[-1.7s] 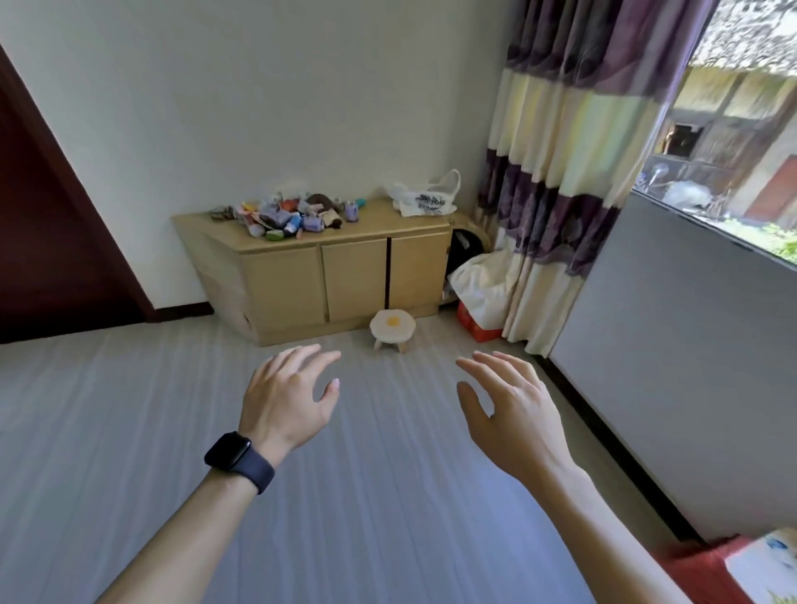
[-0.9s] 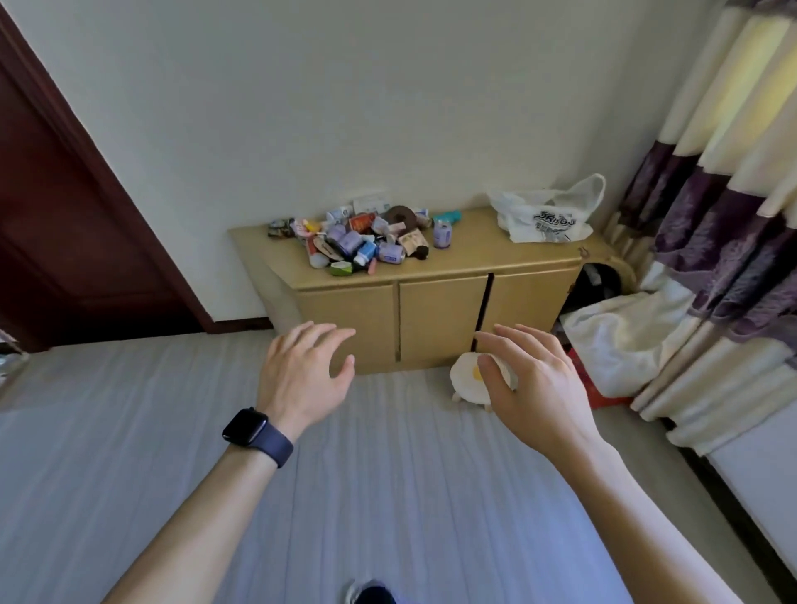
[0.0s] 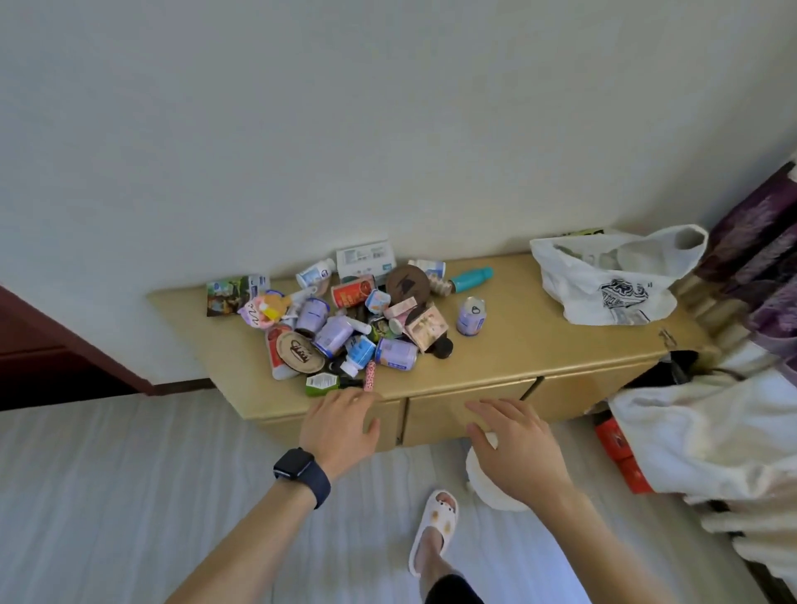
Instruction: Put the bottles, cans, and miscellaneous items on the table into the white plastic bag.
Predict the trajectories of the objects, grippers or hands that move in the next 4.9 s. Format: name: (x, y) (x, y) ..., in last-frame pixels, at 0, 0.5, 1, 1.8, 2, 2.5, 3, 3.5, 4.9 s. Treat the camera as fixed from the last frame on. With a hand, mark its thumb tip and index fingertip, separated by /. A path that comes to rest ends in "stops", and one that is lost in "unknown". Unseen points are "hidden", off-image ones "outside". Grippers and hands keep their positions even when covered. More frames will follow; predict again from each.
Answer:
lavender pull-tab can: (396, 354) (396, 354) (408, 348) (430, 339) (455, 342) (553, 347) (599, 257) (588, 251) (580, 264)
small black bottle: (441, 347) (441, 347) (443, 343) (488, 359) (524, 362) (620, 355) (658, 288) (609, 255) (602, 275)
left hand: (377, 415)/(381, 391) (400, 366)/(395, 342) (403, 349)/(402, 355) (444, 350)/(432, 327) (474, 351)/(455, 330) (574, 356)/(553, 331) (618, 265)/(599, 242) (600, 255)/(584, 240) (496, 373)/(467, 370)
right hand: (474, 425)/(468, 402) (455, 357)/(447, 347) (448, 358)/(438, 333) (484, 352)/(493, 358) (524, 359)/(526, 361) (614, 361)/(611, 344) (647, 294)/(651, 280) (606, 258)/(605, 250) (513, 323)/(494, 314)

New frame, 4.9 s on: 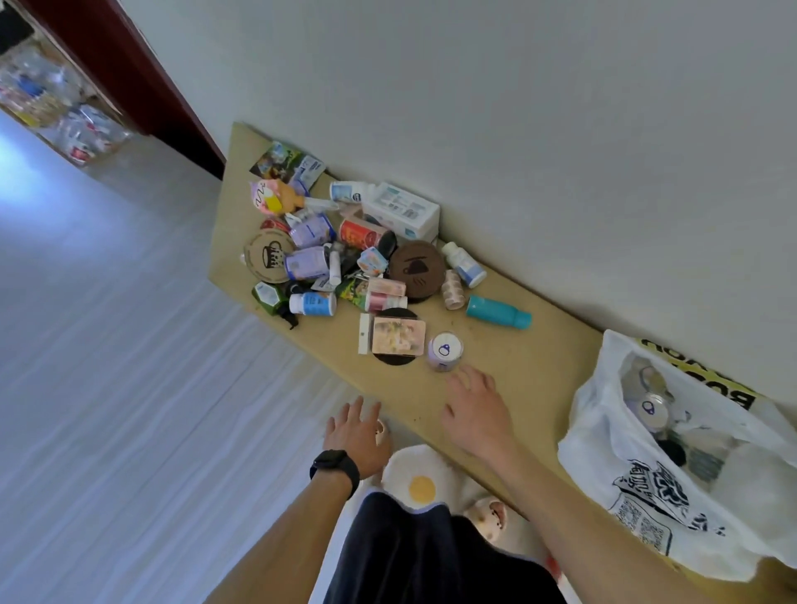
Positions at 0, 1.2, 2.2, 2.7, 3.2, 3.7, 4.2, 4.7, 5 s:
lavender pull-tab can: (445, 351) (458, 418) outside outside (738, 485) (651, 475) stops
black disc with peach patterned packaging: (397, 336) (399, 342) (751, 457) (698, 456) (693, 449) stops
left hand: (388, 428)/(377, 397) (394, 333)/(375, 332) (784, 447)/(748, 425) (726, 452)/(716, 426) (594, 519)/(602, 512) (657, 462)/(663, 437) (654, 453)/(668, 416) (458, 417)/(459, 381) (382, 400)/(388, 360)
right hand: (447, 401)/(444, 373) (445, 429)/(456, 402) outside outside (736, 492)/(768, 473) (724, 491)/(740, 480) outside (515, 437)/(513, 411) (481, 334)/(495, 305)

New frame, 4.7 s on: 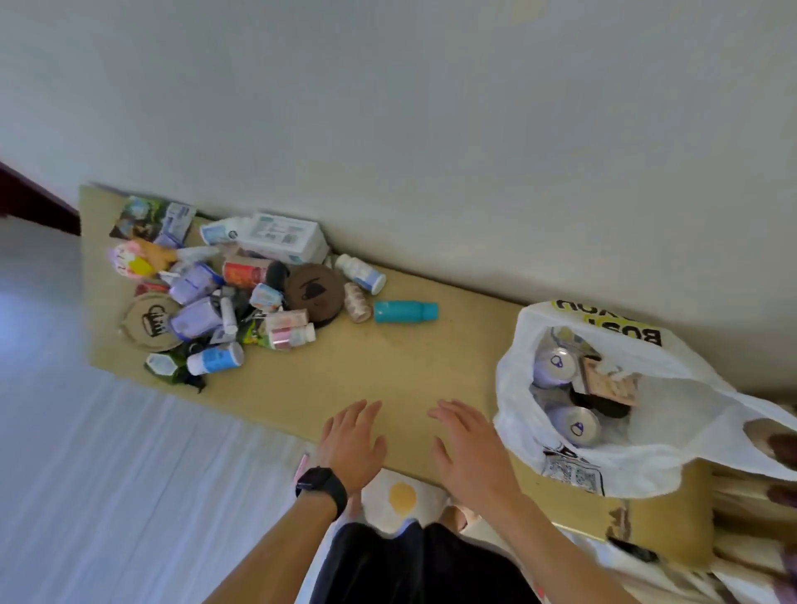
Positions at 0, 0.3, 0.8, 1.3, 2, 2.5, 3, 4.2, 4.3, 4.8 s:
teal bottle: (406, 311) (406, 311) (401, 374) (409, 418) (441, 423) (639, 537) (680, 544) (621, 440) (618, 431) (624, 436)
beige ribbed small bottle: (356, 301) (356, 301) (356, 301) (374, 328) (408, 379) (579, 382) (601, 349) (584, 346) stops
left hand: (383, 433)/(377, 395) (310, 438)/(308, 394) (305, 426)/(308, 395) (365, 307)/(358, 289) (422, 396)/(418, 356) (606, 400)/(591, 363) (622, 368)/(600, 329) (560, 469)/(579, 437) (555, 471)/(578, 437) (547, 460)/(563, 413)
right hand: (435, 438)/(429, 411) (387, 341)/(396, 308) (394, 391)/(409, 360) (404, 430)/(429, 398) (434, 429)/(447, 406) (632, 546)/(649, 524) (672, 555)/(698, 535) (628, 445)/(629, 419) (627, 440)/(628, 413) (646, 456)/(650, 418)

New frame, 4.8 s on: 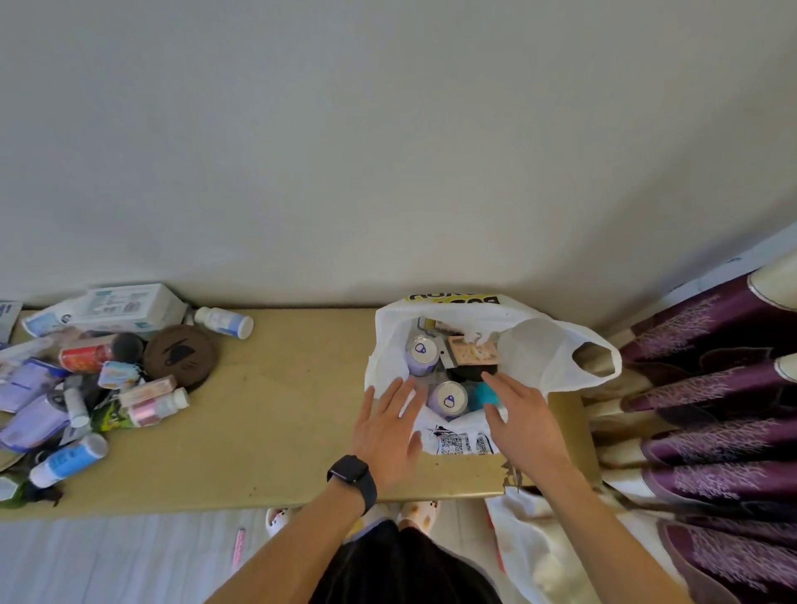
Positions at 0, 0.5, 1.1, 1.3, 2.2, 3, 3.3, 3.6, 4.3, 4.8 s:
small pale pink box: (147, 391) (147, 391) (142, 390) (151, 386) (291, 459) (468, 469) (550, 474) (542, 453) (461, 358) (450, 376)
pink bottle with white cap: (158, 407) (158, 407) (158, 407) (158, 407) (179, 406) (420, 366) (429, 372) (426, 380) stops
left hand: (418, 437)/(423, 391) (204, 496)/(186, 463) (157, 520)/(144, 480) (155, 523)/(145, 482) (158, 425)/(151, 418) (435, 387)/(422, 354) (438, 386)/(429, 351) (431, 378)/(430, 365) (425, 422)/(433, 413) (415, 409)/(414, 381)
right hand: (488, 403)/(486, 370) (272, 452)/(258, 430) (156, 394)/(141, 373) (166, 386)/(155, 372) (276, 479)/(280, 481) (463, 487)/(466, 483) (548, 489)/(553, 482) (544, 469)/(548, 467) (475, 359)/(472, 346) (462, 382)/(451, 373)

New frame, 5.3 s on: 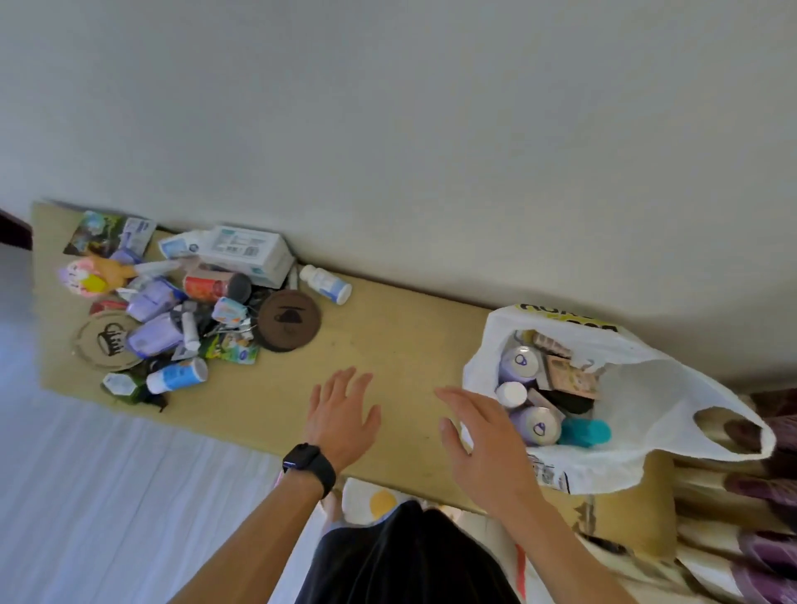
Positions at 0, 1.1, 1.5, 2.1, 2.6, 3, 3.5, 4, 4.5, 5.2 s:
white pill bottle with blue label: (326, 284) (341, 326) (351, 386) (362, 395) (589, 437) (630, 406) (596, 420) hidden hidden (595, 416)
round brown coasters: (288, 320) (288, 320) (293, 321) (315, 333) (437, 411) (490, 423) (477, 375) (558, 404) (578, 389) (561, 374)
white plastic bag: (579, 399) (579, 399) (579, 399) (579, 399) (579, 399) (579, 399) (579, 399) (579, 399) (559, 399) (572, 398)
left hand: (377, 403)/(370, 371) (263, 399)/(261, 373) (276, 304)/(271, 287) (298, 325)/(296, 326) (438, 389)/(438, 390) (495, 404)/(488, 413) (483, 358)/(479, 361) (566, 381)/(555, 383) (497, 381)/(486, 352) (412, 418)/(402, 395)
right hand: (445, 421)/(436, 390) (329, 338)/(335, 308) (343, 393)/(357, 362) (346, 394)/(371, 366) (602, 415)/(617, 418) (625, 403)/(640, 389) (594, 431)/(599, 404) (594, 407)/(596, 396) (612, 396)/(611, 388) (500, 422)/(491, 404)

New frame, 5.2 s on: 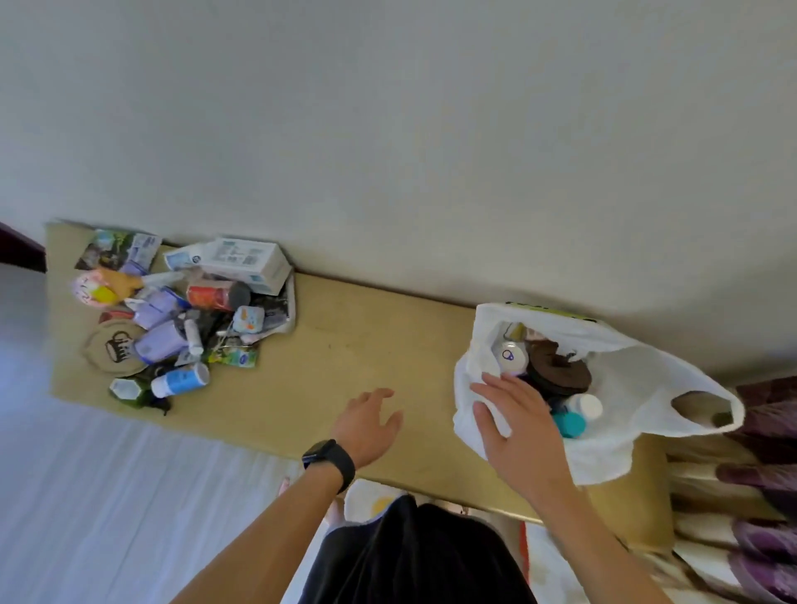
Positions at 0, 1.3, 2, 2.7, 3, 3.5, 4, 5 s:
small blue and white tape measure: (248, 320) (263, 327) (330, 416) (349, 417) (406, 421) (570, 374) (552, 379) (552, 379)
metal nippers: hidden (219, 331) (241, 346) (262, 360) (284, 394) (395, 413) (520, 446) (560, 354)
white plastic bag: (567, 389) (567, 389) (567, 389) (567, 389) (567, 389) (567, 389) (567, 389) (551, 394)
left hand: (401, 409)/(393, 389) (227, 452)/(224, 413) (222, 336)/(230, 325) (237, 366)/(237, 353) (268, 407)/(267, 409) (382, 433)/(383, 427) (502, 445)/(498, 433) (472, 368)/(464, 364)
right hand: (479, 404)/(472, 389) (245, 337)/(252, 308) (307, 414)/(330, 404) (334, 419)/(343, 406) (394, 419)/(397, 416) (548, 379)/(576, 364) (529, 455)/(528, 443) (582, 361)/(569, 354)

